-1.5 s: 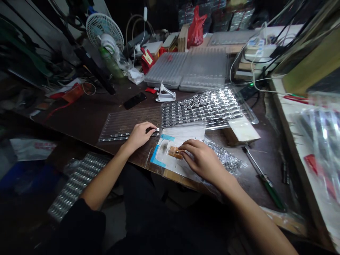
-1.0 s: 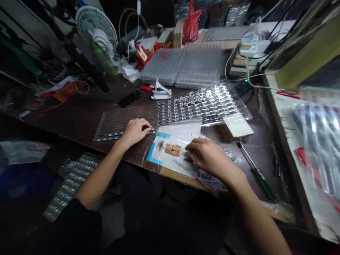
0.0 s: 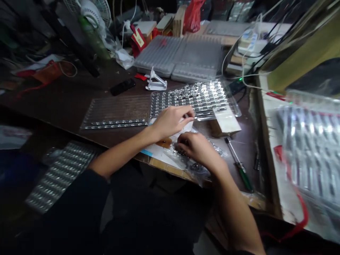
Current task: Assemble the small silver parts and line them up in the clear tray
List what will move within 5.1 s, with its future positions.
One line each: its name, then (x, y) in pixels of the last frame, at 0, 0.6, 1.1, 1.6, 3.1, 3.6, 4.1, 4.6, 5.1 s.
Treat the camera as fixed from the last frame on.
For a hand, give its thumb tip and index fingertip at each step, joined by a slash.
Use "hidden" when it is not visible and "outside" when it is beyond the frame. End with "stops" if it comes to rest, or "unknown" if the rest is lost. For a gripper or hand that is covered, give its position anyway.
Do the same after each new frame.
small silver metal part: (190, 118) (162, 141) (162, 141) (158, 137) (147, 130) (139, 118) (143, 121) hidden hidden
left hand: (191, 119)/(191, 119) (162, 141)/(164, 139) (159, 139)/(161, 138) (158, 138)/(159, 137) (145, 129)/(146, 127) (138, 118)/(141, 118) (141, 118)/(143, 119) (207, 108)/(208, 107) (186, 122)/(186, 122)
right hand: (179, 144)/(177, 146) (176, 137)/(169, 137) (170, 140)/(165, 140) (166, 144)/(164, 143) (165, 144)/(161, 145) (171, 138)/(166, 136) (182, 149)/(178, 148) (185, 151)/(178, 154) (179, 149)/(178, 151)

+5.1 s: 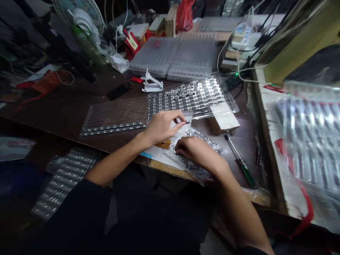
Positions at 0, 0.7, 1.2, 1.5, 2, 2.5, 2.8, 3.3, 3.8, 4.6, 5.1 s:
small silver metal part: (183, 121) (162, 141) (162, 142) (153, 134) (163, 138) (167, 140) (168, 141) (152, 136) (143, 121) (142, 121) hidden
left hand: (184, 122)/(184, 121) (161, 142)/(162, 140) (161, 143)/(163, 142) (154, 135)/(156, 135) (163, 138)/(162, 138) (167, 141)/(166, 140) (167, 142)/(167, 142) (152, 138)/(152, 132) (142, 119)/(143, 118) (141, 120)/(142, 120) (157, 115)/(158, 114)
right hand: (179, 148)/(178, 151) (176, 136)/(171, 137) (172, 141)/(166, 141) (165, 141)/(162, 142) (173, 147)/(173, 147) (177, 145)/(176, 147) (176, 142)/(174, 144) (165, 144)/(160, 145) (165, 144)/(163, 146) (181, 150)/(179, 148) (183, 149)/(180, 151)

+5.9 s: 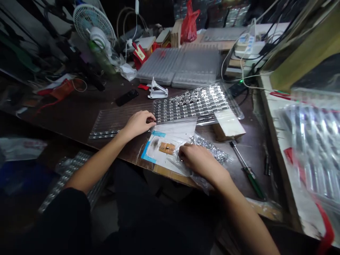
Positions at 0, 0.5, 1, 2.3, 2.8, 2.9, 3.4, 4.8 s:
small silver metal part: (155, 121) (161, 144) (166, 147) (171, 146) (172, 146) (171, 146) (153, 140) hidden
left hand: (155, 122)/(155, 121) (158, 144)/(159, 143) (165, 148)/(166, 145) (173, 147)/(171, 147) (171, 147)/(170, 148) (170, 146)/(169, 147) (151, 141)/(152, 138) (161, 121)/(161, 120)
right hand: (185, 154)/(182, 158) (180, 145)/(176, 147) (177, 146)/(173, 147) (182, 151)/(183, 154) (184, 142)/(181, 143) (183, 141)/(180, 143) (168, 150)/(164, 151) (184, 155)/(180, 158)

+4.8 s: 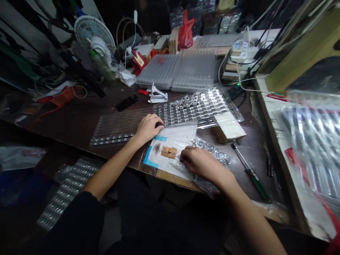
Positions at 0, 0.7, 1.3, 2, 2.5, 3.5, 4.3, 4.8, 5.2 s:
small silver metal part: hidden (168, 151) (160, 147) (173, 151) (174, 151) (146, 127) (142, 129) stops
left hand: (162, 125)/(162, 124) (166, 151)/(167, 150) (160, 147)/(161, 147) (174, 152)/(173, 152) (173, 152)/(173, 152) (145, 127)/(148, 126) (168, 124)/(169, 123) (163, 146)/(165, 146) (164, 146)/(165, 146)
right hand: (187, 159)/(183, 161) (184, 150)/(176, 152) (170, 152)/(167, 156) (184, 158)/(184, 160) (186, 146)/(181, 148) (174, 149)/(170, 148) (189, 157)/(184, 161) (193, 148)/(190, 147) (187, 154)/(186, 151)

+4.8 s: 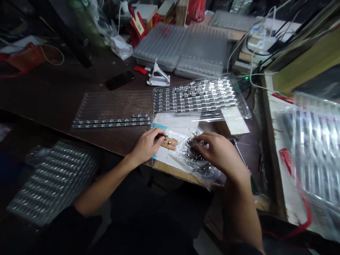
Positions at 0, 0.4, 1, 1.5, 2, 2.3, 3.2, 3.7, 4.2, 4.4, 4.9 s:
small silver metal part: (166, 137) (165, 137) (168, 142) (162, 139) (165, 137) (173, 142) (160, 137) (148, 113) (146, 113) hidden hidden
left hand: (164, 136)/(166, 136) (165, 137)/(166, 136) (167, 141)/(167, 142) (161, 138)/(161, 138) (166, 140)/(164, 139) (174, 144)/(172, 143) (160, 139)/(159, 132) (145, 113)/(148, 112) (146, 111)/(146, 113) (145, 111)/(145, 114) (171, 111)/(173, 111)
right hand: (196, 141)/(192, 139) (188, 147)/(187, 144) (188, 143)/(186, 145) (173, 142)/(166, 144) (177, 142)/(173, 140) (184, 144)/(184, 146) (170, 144)/(166, 144) (170, 144)/(165, 140) (186, 141)/(181, 142) (187, 147)/(183, 147) (191, 151)/(185, 155)

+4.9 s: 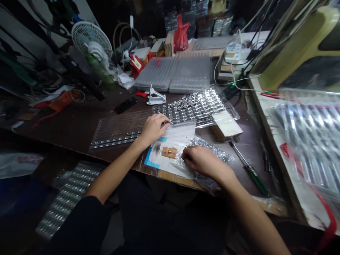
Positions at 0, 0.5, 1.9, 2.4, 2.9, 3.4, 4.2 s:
small silver metal part: hidden (165, 140) (161, 147) (171, 150) (174, 152) (162, 149) (149, 129)
left hand: (167, 124)/(169, 123) (164, 139)/(165, 139) (161, 148)/(161, 148) (169, 151)/(168, 150) (173, 153)/(172, 152) (161, 150)/(161, 148) (148, 128)/(148, 129)

